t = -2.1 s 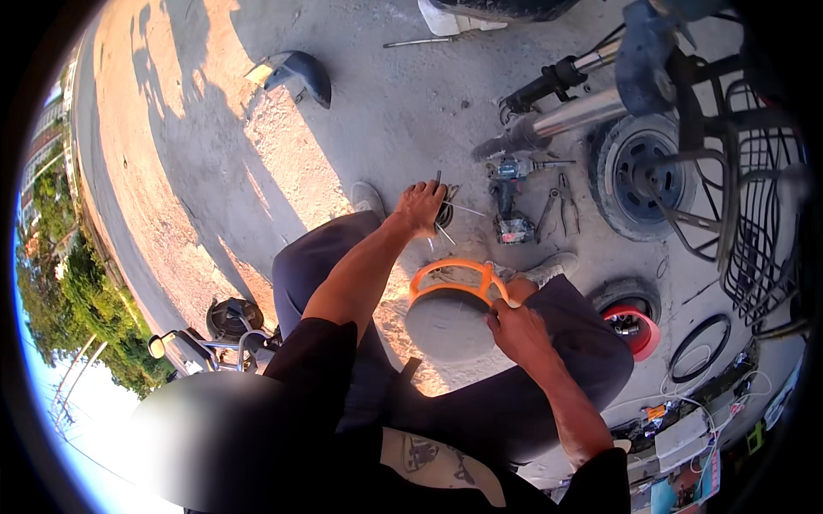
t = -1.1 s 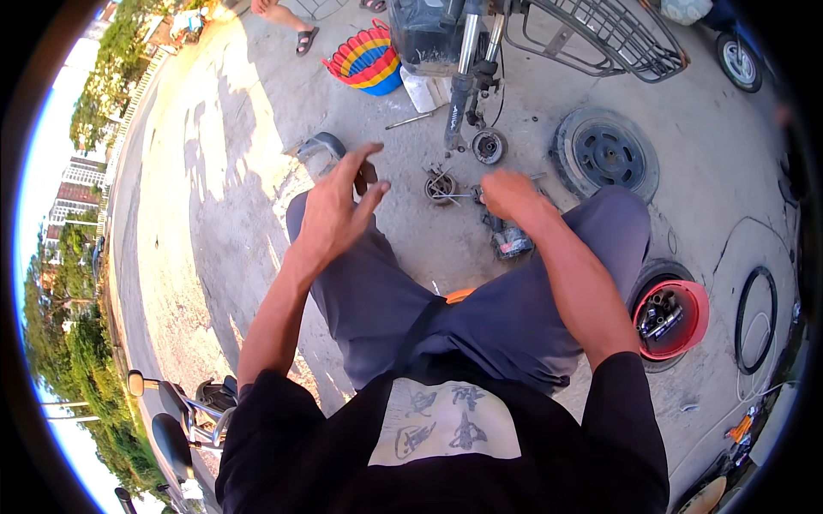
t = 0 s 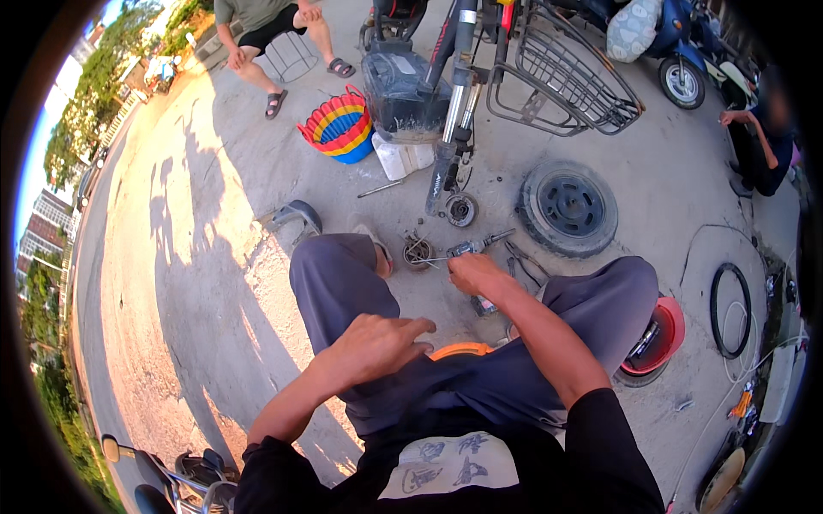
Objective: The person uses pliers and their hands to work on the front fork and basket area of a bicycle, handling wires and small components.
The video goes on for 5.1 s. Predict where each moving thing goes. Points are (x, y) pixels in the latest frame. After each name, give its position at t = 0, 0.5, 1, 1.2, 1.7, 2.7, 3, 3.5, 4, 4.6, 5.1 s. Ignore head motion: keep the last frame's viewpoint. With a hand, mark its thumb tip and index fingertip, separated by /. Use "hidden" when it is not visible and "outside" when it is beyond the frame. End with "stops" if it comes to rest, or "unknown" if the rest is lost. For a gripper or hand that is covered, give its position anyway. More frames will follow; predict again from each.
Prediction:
dark L-shaped hex key: hidden hidden hidden hidden hidden hidden hidden hidden hidden (437, 263) (447, 242)
silver L-shaped hex key: hidden (465, 210) (429, 199) (424, 194) (428, 225) (433, 269) (419, 253) (420, 251) (423, 251) hidden hidden
left hand: (428, 350)/(429, 329) (417, 207)/(411, 181) (429, 187)/(414, 162) (426, 190)/(413, 167) (435, 178)/(416, 163) (370, 213)/(362, 189) (353, 220)/(349, 198) (345, 227)/(343, 207) unknown
right hand: (460, 276)/(460, 274) (455, 205)/(467, 195) (419, 212)/(436, 193) (417, 210)/(434, 191) (413, 212)/(431, 192) (438, 274)/(440, 257) (427, 259)/(428, 245) (418, 243)/(419, 229) (428, 225)/(423, 233) (441, 261)/(437, 259) (453, 270)/(448, 256)

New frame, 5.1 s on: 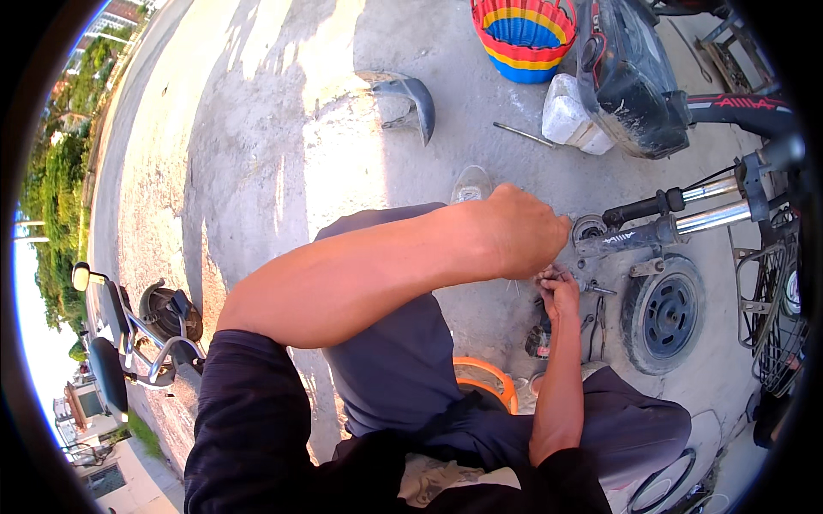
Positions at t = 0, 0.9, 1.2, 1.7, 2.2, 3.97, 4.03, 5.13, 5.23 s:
dark L-shaped hex key: (565, 266) (664, 285) (682, 235) (712, 213) (706, 217) (720, 201) (719, 200) (728, 204) (728, 204)
left hand: (544, 262)/(540, 230) (607, 224)/(612, 185) (626, 228)/(634, 189) (627, 215)/(632, 178) (629, 220)/(634, 184) (655, 231)/(661, 186) (656, 232)/(661, 186) (665, 254)/(666, 187) (666, 256)/(668, 187)
right hand: (541, 282)/(547, 263) (686, 276)/(677, 262) (703, 232)/(696, 221) (720, 218)/(715, 199) (713, 218)/(712, 204) (719, 222)/(713, 206) (718, 221)/(713, 205) (727, 223)/(719, 196) (727, 223)/(721, 196)

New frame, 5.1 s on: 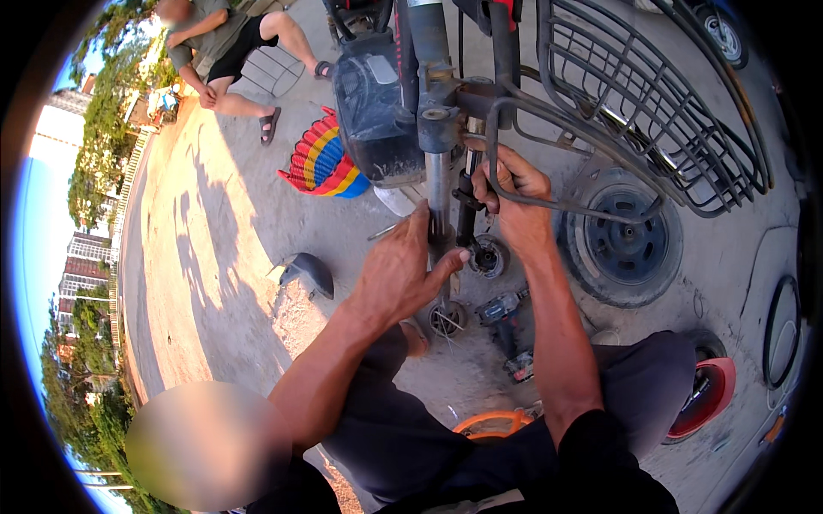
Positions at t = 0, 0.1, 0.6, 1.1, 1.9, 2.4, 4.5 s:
dark L-shaped hex key: (478, 140) (476, 140) (486, 136) (484, 140) (482, 141) (481, 141) (497, 132)
left hand: (464, 255)/(420, 205) (466, 255)/(422, 203) (480, 258)/(430, 203) (485, 258)/(434, 205) (471, 220)/(428, 170) (464, 214)/(434, 178) (504, 179)/(442, 152)
right hand: (490, 157)/(469, 143) (488, 158)/(469, 142) (494, 155)/(480, 138) (506, 147)/(489, 152) (497, 163)/(481, 155) (490, 167)/(478, 155) (514, 189)/(514, 178)

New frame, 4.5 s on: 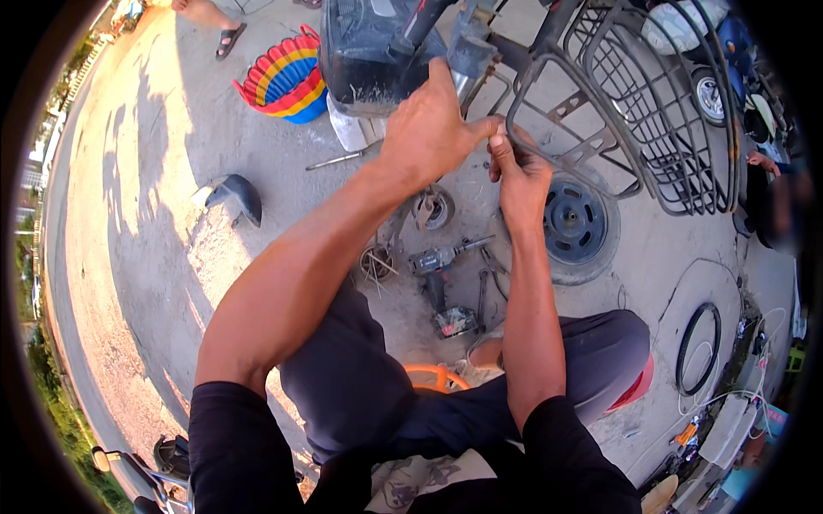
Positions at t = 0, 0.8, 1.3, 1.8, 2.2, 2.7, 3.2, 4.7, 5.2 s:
metal pliers: (494, 267) (494, 267) (494, 267) (494, 267) (492, 270) (513, 217) (474, 163) (499, 233) (497, 263)
left hand: (495, 128)/(440, 86) (503, 112)/(443, 79) (504, 92)/(435, 47) (491, 94)/(474, 87) (490, 119)/(475, 109) (489, 114)/(482, 107) (479, 105)/(482, 109) (502, 74)/(495, 43) (497, 73)/(490, 46)
right hand: (495, 141)/(494, 133) (462, 261)/(464, 257) (482, 117)/(474, 103) (493, 286)/(506, 271) (492, 295)/(506, 286) (482, 213)/(490, 204) (450, 167)/(473, 151) (491, 222)/(499, 211) (489, 238)/(499, 231)

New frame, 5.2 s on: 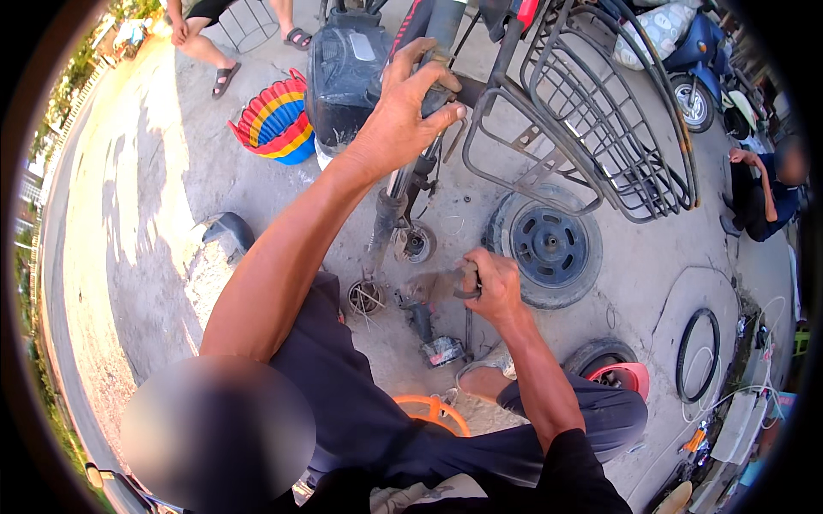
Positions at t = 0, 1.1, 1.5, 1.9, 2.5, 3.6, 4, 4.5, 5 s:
dark L-shaped hex key: (458, 132) (458, 132) (458, 132) (458, 132) (461, 118) (464, 116) (463, 117) (461, 122) (449, 118)
metal pliers: (458, 280) (475, 300) (474, 226) (489, 248) hidden hidden hidden hidden hidden
left hand: (463, 109)/(455, 84) (465, 112)/(459, 85) (466, 113)/(457, 82) (455, 125)/(455, 75) (440, 120)/(439, 67) (438, 126)/(437, 74) (438, 128)/(436, 74) (440, 129)/(439, 73) (435, 126)/(428, 72)
right hand: (467, 265)/(475, 257) (477, 259)/(483, 256) (477, 251)/(484, 248) (465, 275)/(480, 264) (461, 127)/(443, 129) (480, 113)/(458, 105) (467, 120)/(452, 118) (479, 116)/(452, 125) (468, 119)/(447, 136)

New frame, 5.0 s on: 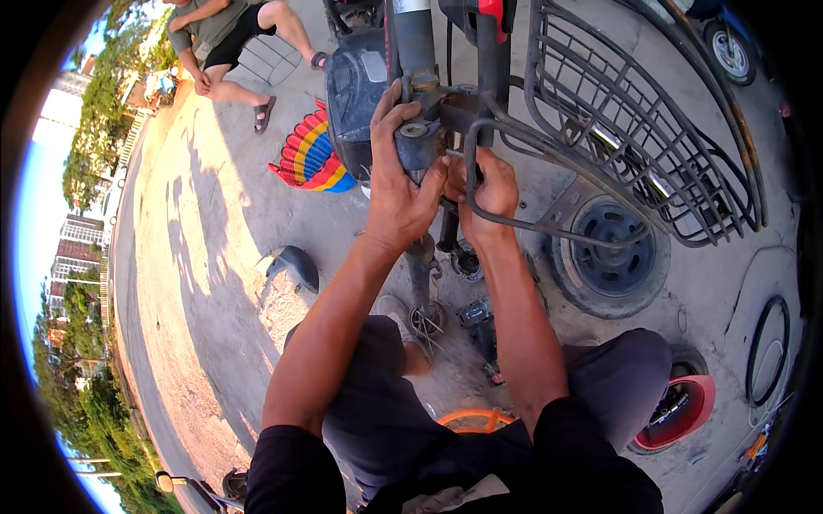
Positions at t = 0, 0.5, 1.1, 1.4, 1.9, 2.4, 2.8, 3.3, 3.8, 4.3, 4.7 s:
dark L-shaped hex key: (453, 154) (473, 154) (468, 158) (473, 150) (480, 149) (488, 147) (493, 146) hidden hidden hidden hidden
steel wrench: (533, 342) (533, 342) (533, 342) (533, 342) (533, 342) (536, 323) (534, 323) (531, 301) (543, 293) (480, 277) (445, 259)
left hand: (445, 162)/(417, 106) (449, 160)/(422, 104) (447, 160)/(423, 104) (444, 154)/(423, 97) (448, 138)/(397, 94) (476, 166)/(474, 162) (489, 175)/(487, 165) (500, 177)/(485, 159) (508, 177)/(497, 143) (554, 182)/(533, 139) (535, 153)/(549, 146)
right hand: (485, 141)/(466, 165) (484, 144)/(471, 175) (485, 142)/(475, 170) (494, 135)/(482, 175) (516, 210)/(510, 215) (533, 335)/(548, 327) (533, 337)/(543, 330) (535, 305)/(540, 288) (573, 306)/(594, 253) (558, 273)/(549, 240) (516, 268)/(522, 209)

